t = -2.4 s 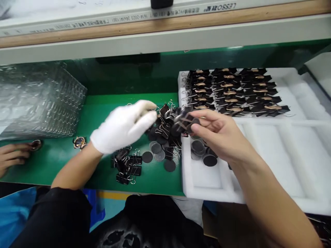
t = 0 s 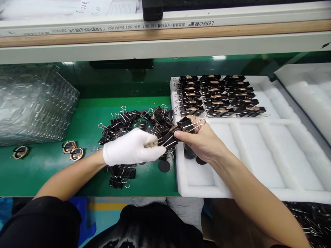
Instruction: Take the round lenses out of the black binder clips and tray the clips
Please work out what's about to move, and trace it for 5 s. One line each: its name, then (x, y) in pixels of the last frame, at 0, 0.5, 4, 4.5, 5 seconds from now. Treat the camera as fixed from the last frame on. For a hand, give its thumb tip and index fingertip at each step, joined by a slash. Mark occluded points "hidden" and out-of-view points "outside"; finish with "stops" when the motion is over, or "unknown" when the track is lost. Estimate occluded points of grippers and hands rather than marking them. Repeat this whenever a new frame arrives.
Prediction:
gold watch case with black disc: (176, 131) (169, 140) hidden hidden hidden
black binder clip: (186, 125) (179, 142) hidden hidden hidden
black binder clip: (169, 140) (159, 139) hidden hidden hidden
gold watch case: (77, 154) (77, 154) (65, 167) (80, 164) (70, 161)
left hand: (175, 150)/(158, 156) (174, 136)/(164, 143) (98, 158)/(88, 154) (101, 163)/(99, 148) (99, 149)/(101, 150)
right hand: (186, 137)/(191, 125) (200, 160)/(187, 118) unknown

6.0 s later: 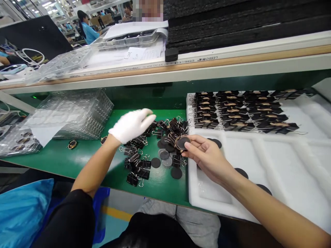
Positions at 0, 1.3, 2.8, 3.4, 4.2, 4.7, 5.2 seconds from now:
gold watch case: (182, 143) (186, 144) (199, 134) (189, 139) (190, 142) (196, 132) (197, 131)
round black disc: (184, 143) hidden (200, 134) (190, 139) (194, 134) (197, 131) (198, 131)
black binder clip: hidden (191, 135) (203, 123) (197, 131) (197, 138) (207, 127) (208, 128)
black binder clip: hidden hidden hidden (149, 126) (179, 139) (187, 136) (190, 135)
left hand: (166, 119)/(164, 117) (206, 115)/(192, 130) (180, 101)/(169, 113) (163, 123)/(155, 125) (197, 145)/(177, 145) (197, 140)/(186, 151) (200, 138)/(189, 150)
right hand: (197, 143)/(194, 140) (196, 150)/(193, 145) (211, 132)/(211, 128) (205, 140)/(203, 134) (201, 152)/(202, 139) (213, 130)/(215, 130) (212, 132)/(216, 130)

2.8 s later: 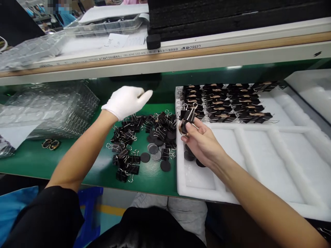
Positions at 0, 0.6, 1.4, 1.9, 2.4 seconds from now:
gold watch case: (184, 127) (175, 133) (176, 135) (181, 125) (183, 125)
round black disc: (185, 127) (176, 133) (180, 128) (183, 125) (184, 124)
black binder clip: (188, 116) (183, 124) (182, 131) (192, 120) (193, 121)
black binder clip: hidden (136, 122) (165, 133) (174, 129) (176, 129)
left hand: (166, 94)/(155, 107) (150, 118)/(142, 121) (183, 139)/(163, 139) (183, 133)/(173, 145) (186, 131)/(176, 144)
right hand: (195, 124)/(196, 120) (189, 132)/(189, 127) (186, 144)/(188, 132) (198, 123)/(200, 123) (196, 124)/(201, 122)

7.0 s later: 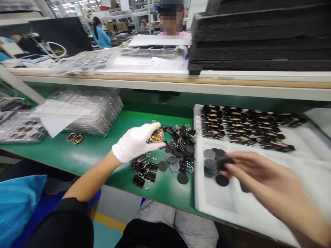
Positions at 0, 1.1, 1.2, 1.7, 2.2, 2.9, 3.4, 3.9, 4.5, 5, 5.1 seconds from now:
gold watch case: (157, 135) (213, 137) (210, 139) (203, 149) (199, 157) (202, 159) (210, 146) (222, 138) (210, 146) stops
round black disc: (225, 164) (215, 136) (212, 140) (204, 149) (200, 159) (203, 161) (211, 146) (223, 138) (210, 147) (212, 146) (213, 146)
black binder clip: hidden hidden hidden (186, 129) (195, 146) (196, 149) (200, 149) (212, 139) (204, 154) stops
black binder clip: hidden hidden hidden hidden hidden hidden hidden hidden (185, 137) (200, 140) (200, 139)
left hand: (174, 145)/(171, 127) (197, 141)/(183, 142) (196, 141)/(184, 143) (199, 137)/(185, 139) (205, 153)/(182, 148) (205, 158)/(185, 153) (206, 157)/(190, 160) (193, 134)/(193, 133) (195, 136)/(192, 134) (204, 153)/(195, 145) (205, 152)/(194, 148)
right hand: (234, 166)/(234, 157) (227, 136)/(225, 135) (223, 138)/(220, 138) (215, 147)/(211, 146) (209, 161)/(208, 155) (213, 161)/(210, 156) (220, 144)/(219, 141) (231, 136)/(228, 135) (219, 146)/(217, 146) (224, 145)/(220, 143) (225, 145)/(220, 143)

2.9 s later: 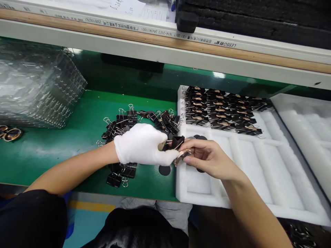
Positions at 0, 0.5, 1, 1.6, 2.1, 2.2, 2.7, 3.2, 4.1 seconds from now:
gold watch case: (185, 156) (193, 138) (207, 129) (194, 139) (196, 140) (197, 140) (202, 134) (192, 148) (190, 149)
round black disc: (185, 158) (194, 138) (208, 129) (194, 140) (197, 140) (198, 140) (203, 133) (194, 147) hidden
black binder clip: (177, 143) (182, 143) (196, 130) (187, 149) (188, 150) (188, 149) (196, 144) (209, 148) (203, 151)
black binder clip: hidden hidden hidden (165, 127) (182, 130) (183, 129) (175, 128) (174, 150) (176, 150)
left hand: (188, 153)/(164, 149) (188, 152)/(170, 156) (174, 123)/(174, 121) (176, 126)/(173, 123) (186, 146)/(177, 137) (188, 145)/(176, 140) (180, 139)/(163, 139) (178, 160)/(161, 158) (184, 157)/(170, 157)
right hand: (196, 158)/(194, 152) (205, 137)/(203, 132) (218, 127)/(213, 124) (205, 140)/(201, 139) (210, 140)/(205, 136) (212, 139)/(205, 136) (211, 134)/(206, 131) (205, 155)/(196, 145) (201, 150)/(192, 138)

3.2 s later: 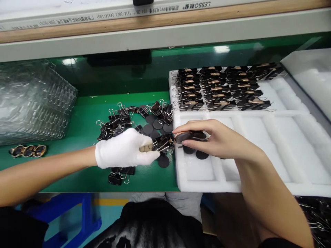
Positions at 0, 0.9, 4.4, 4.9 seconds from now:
black binder clip: (198, 136) (193, 140) hidden hidden
gold watch case: (40, 150) (40, 150) (40, 150) (88, 157)
left hand: (170, 153)/(152, 154) (174, 149)/(162, 151) (28, 147)/(20, 147) (89, 149)/(79, 143)
right hand: (195, 144)/(185, 135) (192, 139)/(178, 129) unknown

